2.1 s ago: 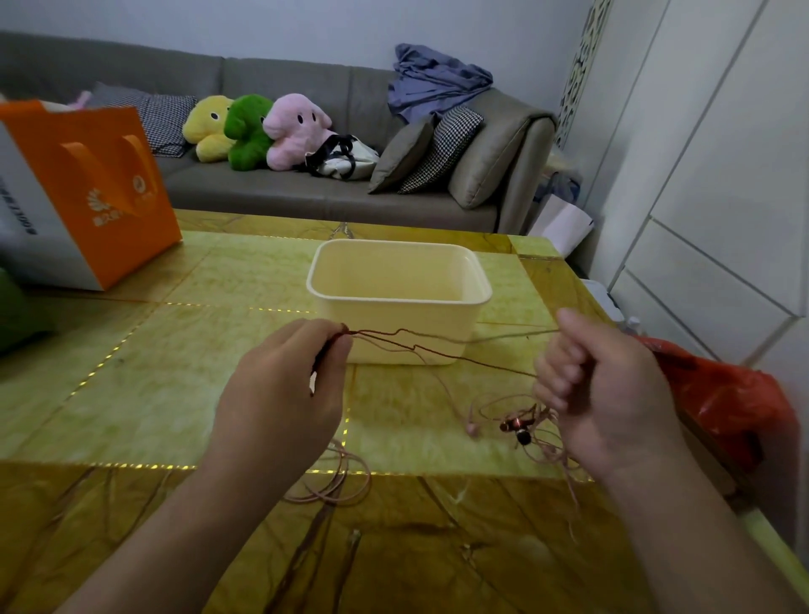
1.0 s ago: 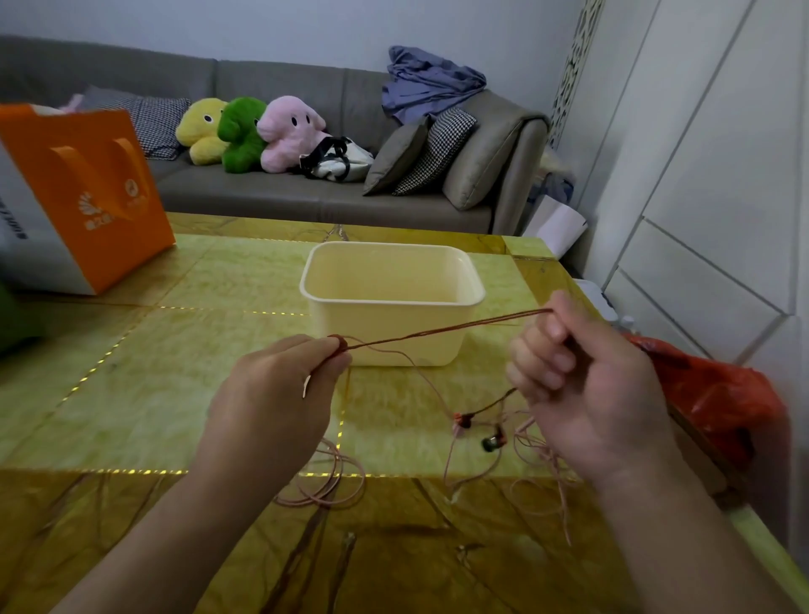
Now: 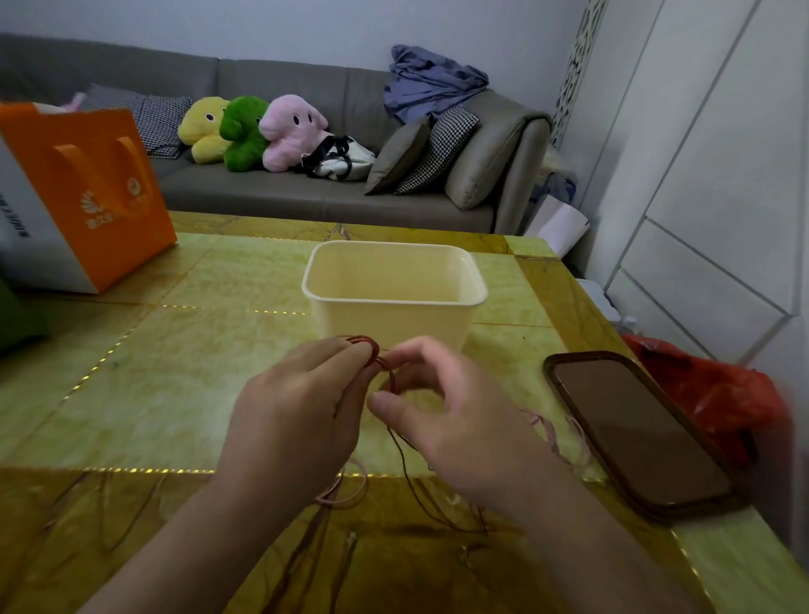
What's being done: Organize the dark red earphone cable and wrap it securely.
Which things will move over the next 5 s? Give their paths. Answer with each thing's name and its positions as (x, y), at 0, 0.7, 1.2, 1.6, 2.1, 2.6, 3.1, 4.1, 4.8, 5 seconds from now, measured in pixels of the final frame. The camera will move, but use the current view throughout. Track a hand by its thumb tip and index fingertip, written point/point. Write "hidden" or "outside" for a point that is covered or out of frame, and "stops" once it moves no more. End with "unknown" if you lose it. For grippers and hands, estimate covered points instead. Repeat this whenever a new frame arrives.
dark red earphones: (377, 361) (405, 362) (390, 376) (403, 383) (397, 373) (366, 352) (410, 413) (398, 395) (397, 374) (415, 402)
left hand: (368, 363)/(369, 353) (340, 353)/(345, 345) (388, 392)/(391, 397) (375, 393)/(411, 399) (385, 386)/(419, 380) (363, 359)/(380, 340) (397, 406)/(426, 420) (396, 388)/(418, 409) (380, 389)/(412, 372) (382, 416)/(427, 405)
right hand: (374, 392)/(382, 372) (541, 315)/(567, 358) (395, 383)/(403, 396) (462, 345)/(457, 380) (467, 347)/(461, 379) (378, 420)/(386, 450) (435, 375)/(439, 409) (428, 376)/(427, 402) (383, 419)/(390, 438) (398, 403)/(404, 410)

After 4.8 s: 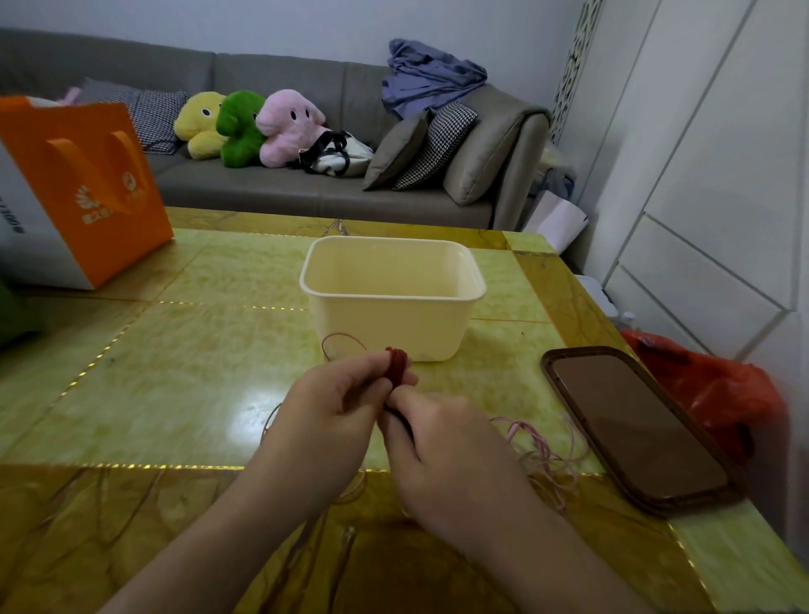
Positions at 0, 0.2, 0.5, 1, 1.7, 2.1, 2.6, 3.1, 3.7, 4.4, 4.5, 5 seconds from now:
dark red earphones: (396, 368) (413, 396) (410, 391) (382, 374) (383, 383) (391, 397) (404, 439) (405, 429) (408, 414) (408, 410) (408, 410) (409, 399)
left hand: (378, 384)/(410, 366) (380, 411)/(425, 400) (408, 418)/(426, 420) (397, 394)/(418, 392) (388, 382)/(399, 402) (405, 402)/(411, 425) (394, 434)/(407, 451) (400, 426)/(415, 437) (391, 415)/(411, 424) (403, 406)/(412, 402) (400, 409)/(412, 400) (397, 399)/(412, 388)
right hand: (381, 413)/(389, 433) (396, 398)/(402, 405) (396, 392)/(410, 371) (411, 392)/(402, 388) (398, 406)/(395, 391) (388, 412)/(407, 411) (393, 413)/(378, 400) (402, 414)/(387, 399) (409, 417)/(407, 395) (413, 419)/(399, 384) (412, 414)/(398, 383) (405, 401)/(403, 375)

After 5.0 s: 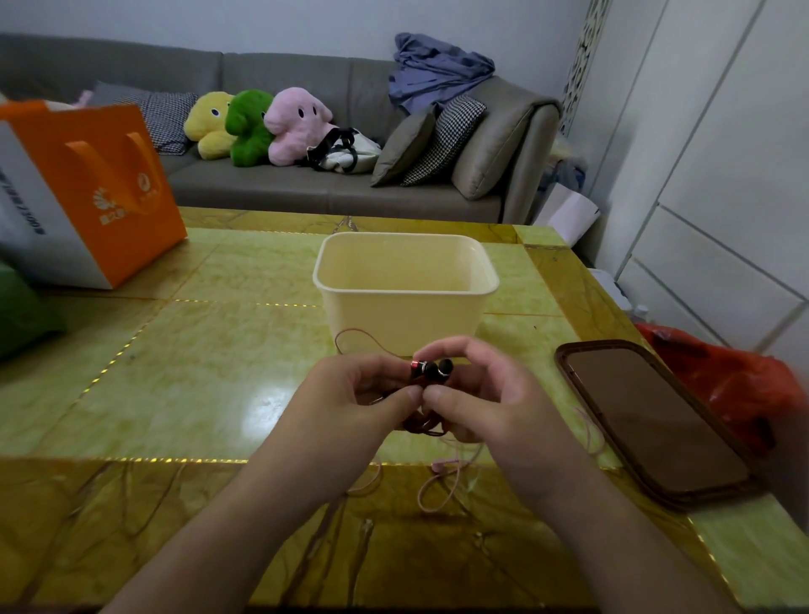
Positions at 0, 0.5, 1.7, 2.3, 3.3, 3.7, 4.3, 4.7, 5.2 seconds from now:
dark red earphones: (426, 392) (428, 387) (327, 352) (310, 353) (314, 355) (313, 353) (316, 354) (317, 358) (328, 355)
pink cable tie: (293, 433) (293, 433) (293, 433) (288, 432) (291, 435) (291, 444) (294, 432) (292, 430) (356, 390)
left hand: (414, 392)/(429, 382) (413, 389)/(412, 361) (309, 345)/(315, 335) (292, 343)/(298, 336) (298, 344)/(304, 338) (297, 342)/(301, 335) (298, 345)/(303, 338) (302, 349)/(307, 341) (311, 343)/(314, 336)
right hand: (422, 395)/(419, 369) (433, 374)/(431, 365) (373, 433)/(361, 431) (292, 414)/(301, 426) (296, 417)/(304, 417) (293, 420)/(297, 417) (301, 421)/(306, 426) (302, 425)/(306, 433) (358, 389)/(360, 389)

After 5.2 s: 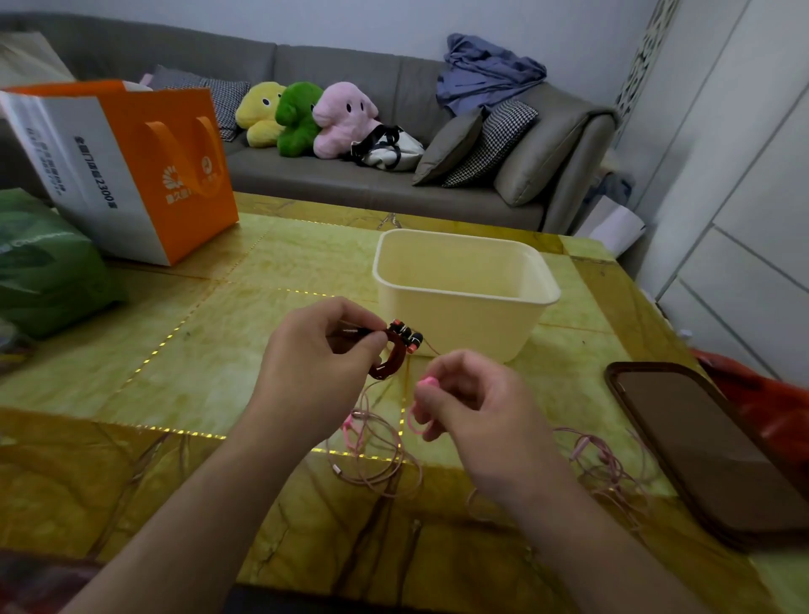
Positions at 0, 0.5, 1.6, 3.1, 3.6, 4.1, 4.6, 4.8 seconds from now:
dark red earphones: (394, 351) (443, 386) (450, 382) (481, 401) (465, 408) (476, 408) (468, 410) (463, 414)
pink cable tie: (425, 389) (472, 387) (461, 396) (508, 404) (463, 379) (489, 385) (479, 386) (477, 391)
left hand: (377, 337)/(383, 330) (432, 374)/(441, 367) (439, 373)/(447, 368) (464, 377)/(468, 383) (454, 374)/(475, 395) (478, 417)/(495, 393) (460, 397)/(484, 386) (457, 394)/(477, 388)
right hand: (422, 388)/(424, 388) (461, 379)/(484, 380) (471, 396)/(459, 396) (470, 386)/(481, 392) (471, 407)/(469, 392) (476, 417)/(491, 408) (466, 406)/(476, 392) (484, 403)/(480, 378)

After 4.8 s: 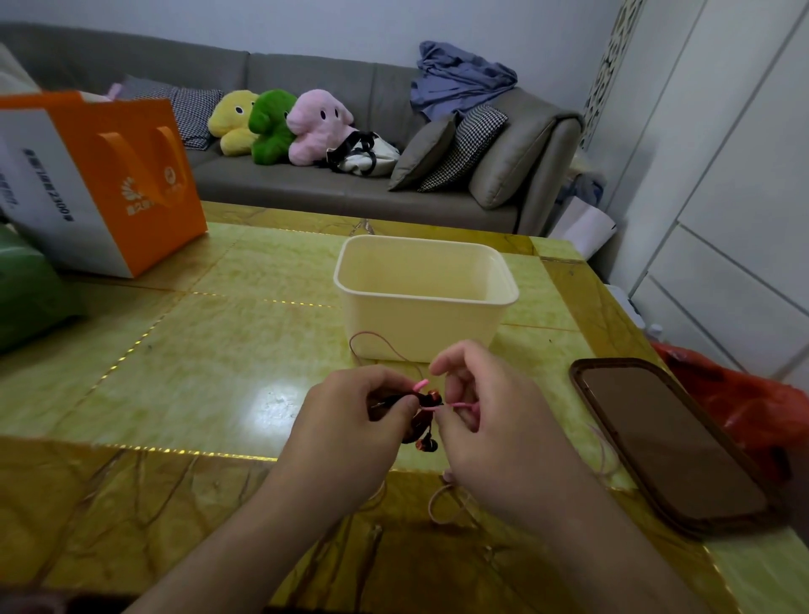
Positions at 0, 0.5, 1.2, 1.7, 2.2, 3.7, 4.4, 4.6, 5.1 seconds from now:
dark red earphones: (417, 418) (443, 431) (443, 416) (439, 418) (435, 422) (423, 426) (437, 404) (434, 403) (454, 378)
pink cable tie: (426, 394) (441, 397) (428, 385) (427, 387) (424, 392) (426, 383) (452, 373) (448, 371) (464, 345)
left hand: (411, 398)/(430, 391) (425, 413)/(440, 411) (417, 402)/(428, 398) (415, 399)/(430, 397) (412, 400)/(428, 398) (417, 386)/(434, 393) (428, 400)/(448, 388) (426, 394)/(440, 382) (409, 362)/(414, 334)
right hand: (437, 405)/(430, 381) (454, 379)/(449, 376) (449, 391)/(438, 392) (442, 393)/(430, 393) (437, 400)/(429, 406) (435, 379)/(440, 398) (456, 364)/(451, 382) (454, 362)/(450, 378) (471, 370)/(471, 366)

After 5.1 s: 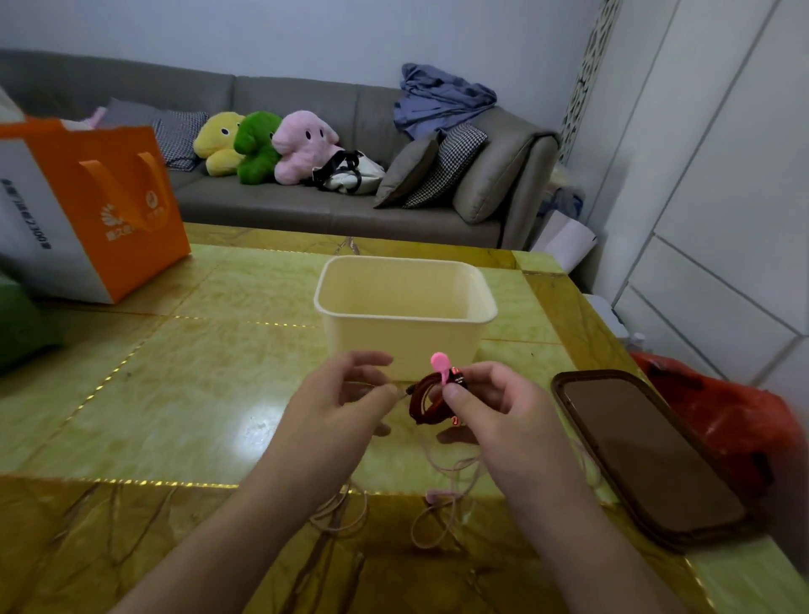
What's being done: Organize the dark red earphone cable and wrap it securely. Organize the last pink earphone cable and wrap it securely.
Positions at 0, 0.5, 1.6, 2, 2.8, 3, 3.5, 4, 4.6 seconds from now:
dark red earphones: (432, 398) (479, 330) hidden hidden hidden hidden hidden hidden hidden
pink earphones: (450, 500) (450, 500) (487, 463) (436, 431) (438, 428) (428, 441) (424, 439) (443, 436) (409, 422)
pink cable tie: (441, 365) (491, 303) hidden hidden hidden hidden hidden hidden hidden
left hand: (387, 383)/(391, 355) (377, 353)/(376, 332) (342, 418)/(373, 419) (440, 428)/(447, 404) (417, 386)/(429, 417) (429, 399)/(442, 423) (391, 390)/(404, 414) (417, 418)/(426, 415) (376, 374)/(389, 375)
right hand: (449, 389)/(448, 385) (492, 324)/(498, 317) (507, 448)/(484, 434) (443, 417)/(444, 421) (466, 385)/(467, 383) (454, 410)/(442, 405) (444, 420)/(449, 417) (459, 391)/(457, 409) (432, 494)/(422, 402)

